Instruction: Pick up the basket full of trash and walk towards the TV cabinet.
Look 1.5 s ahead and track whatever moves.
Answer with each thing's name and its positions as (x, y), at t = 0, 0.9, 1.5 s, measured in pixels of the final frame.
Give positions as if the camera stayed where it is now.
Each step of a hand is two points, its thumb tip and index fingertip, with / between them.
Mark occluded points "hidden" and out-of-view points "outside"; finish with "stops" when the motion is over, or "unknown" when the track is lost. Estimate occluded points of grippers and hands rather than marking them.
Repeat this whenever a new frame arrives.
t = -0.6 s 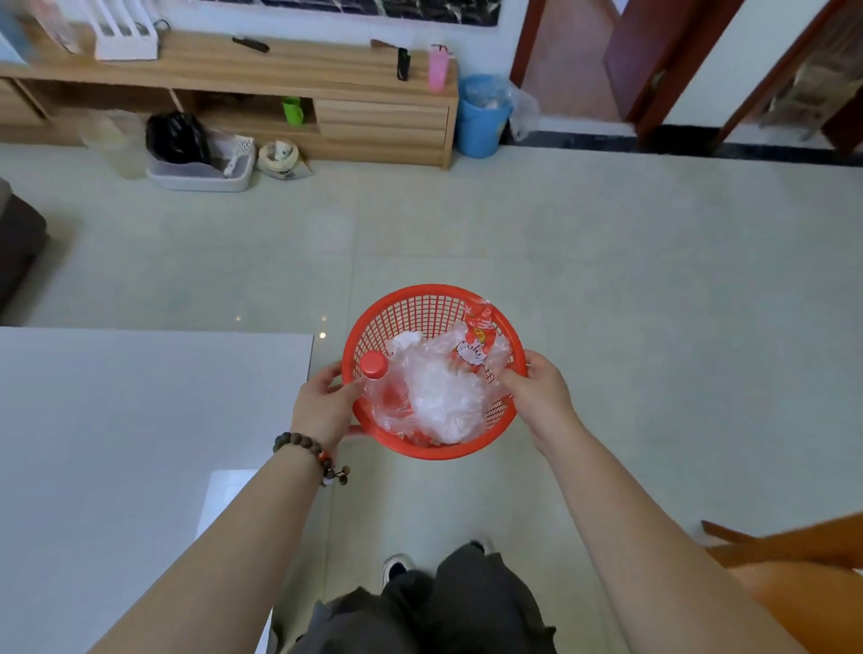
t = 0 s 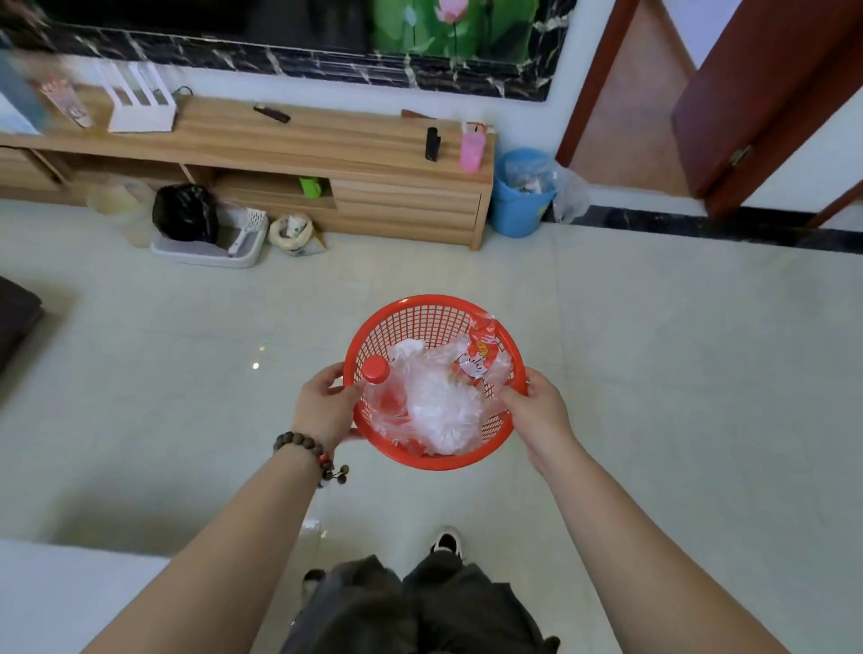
red plastic basket of trash: (434, 382) (398, 159) (404, 233)
left hand: (361, 381)/(359, 365) (361, 159)/(358, 163) (382, 235)/(382, 232)
right hand: (493, 383)/(493, 373) (423, 146)/(429, 154) (419, 236)/(422, 234)

